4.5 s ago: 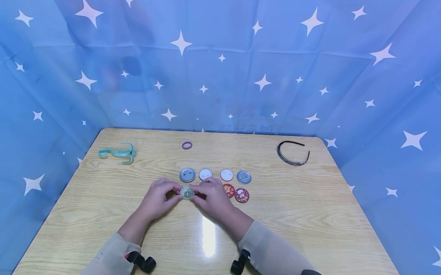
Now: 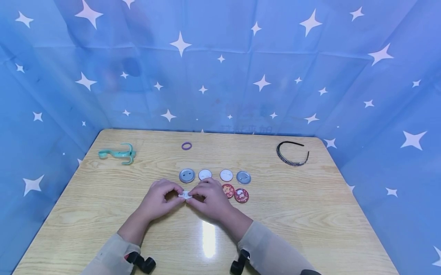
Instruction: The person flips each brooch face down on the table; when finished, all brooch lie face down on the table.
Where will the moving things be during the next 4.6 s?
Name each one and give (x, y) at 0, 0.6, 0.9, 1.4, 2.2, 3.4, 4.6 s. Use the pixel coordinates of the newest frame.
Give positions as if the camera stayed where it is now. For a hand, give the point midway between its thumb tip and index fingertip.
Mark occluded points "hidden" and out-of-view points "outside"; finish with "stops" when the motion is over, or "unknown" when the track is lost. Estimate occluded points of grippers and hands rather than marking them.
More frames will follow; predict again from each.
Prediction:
left hand: (188, 197) (189, 199) (188, 200) (188, 202) (189, 201) (209, 192) (210, 192)
right hand: (192, 200) (192, 201) (192, 201) (192, 201) (195, 198) (215, 193) (215, 195)

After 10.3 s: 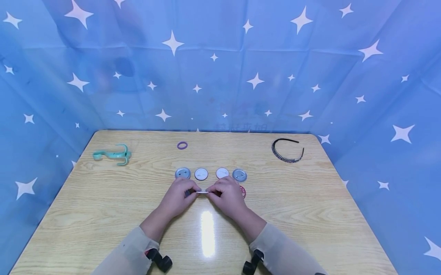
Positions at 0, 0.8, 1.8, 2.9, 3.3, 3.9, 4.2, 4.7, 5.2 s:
left hand: (205, 193) (208, 196) (208, 194) (207, 194) (215, 193) (225, 188) stops
right hand: (212, 193) (212, 193) (212, 194) (224, 191) (228, 191) stops

